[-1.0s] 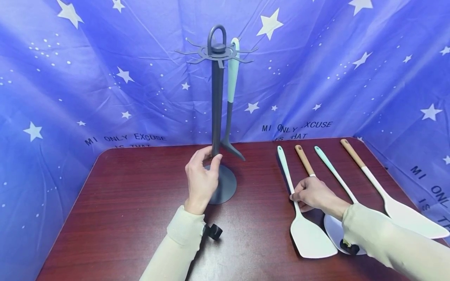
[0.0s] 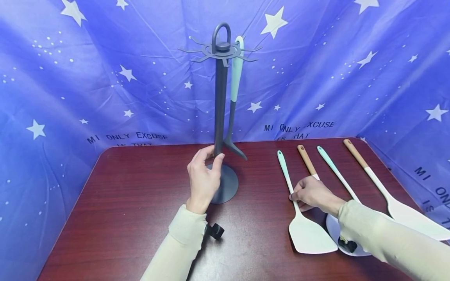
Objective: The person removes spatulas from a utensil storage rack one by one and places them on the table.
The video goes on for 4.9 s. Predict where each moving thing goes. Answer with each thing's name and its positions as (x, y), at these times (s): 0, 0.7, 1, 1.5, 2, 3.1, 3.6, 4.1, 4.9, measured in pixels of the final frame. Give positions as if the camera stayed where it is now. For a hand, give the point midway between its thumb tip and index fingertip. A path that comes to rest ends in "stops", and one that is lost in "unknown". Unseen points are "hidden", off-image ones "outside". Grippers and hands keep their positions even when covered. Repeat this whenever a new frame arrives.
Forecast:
right hand: (299, 200) (299, 201) (300, 200) (301, 197) (296, 193) (286, 185) (277, 182) (265, 164) (252, 140)

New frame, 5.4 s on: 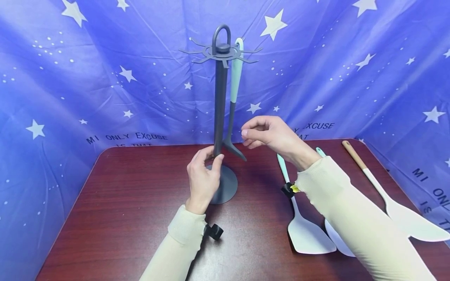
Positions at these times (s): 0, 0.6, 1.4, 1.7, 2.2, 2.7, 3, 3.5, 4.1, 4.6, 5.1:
gray spatula with mint handle: (233, 111) (233, 111) (233, 111) (233, 111) (233, 111) (233, 112) (233, 112) (234, 112) (237, 108) (241, 109) (242, 112)
right hand: (248, 133) (245, 126) (239, 123) (238, 121) (235, 120) (234, 123) (234, 123) (235, 123) (238, 118) (241, 119) (243, 122)

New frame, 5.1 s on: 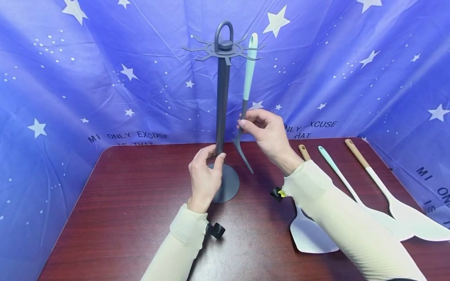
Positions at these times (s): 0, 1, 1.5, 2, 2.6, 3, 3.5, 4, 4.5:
gray spatula with mint handle: (244, 111) (247, 116) (250, 120) (252, 126) (252, 136) (253, 144) (255, 153) (257, 158) (258, 166)
right hand: (245, 120) (248, 125) (253, 129) (254, 133) (256, 141) (256, 147) (259, 153) (261, 158) (262, 164)

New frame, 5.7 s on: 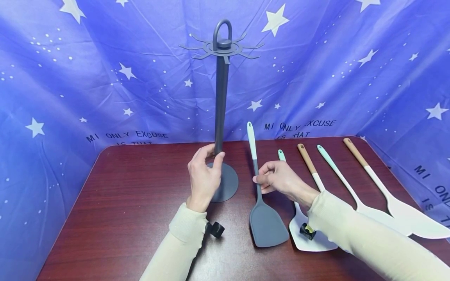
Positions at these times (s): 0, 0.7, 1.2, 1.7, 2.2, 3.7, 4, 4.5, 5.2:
gray spatula with mint handle: (258, 185) (259, 191) (259, 195) (259, 197) stops
right hand: (263, 180) (263, 186) (263, 189) (263, 191) stops

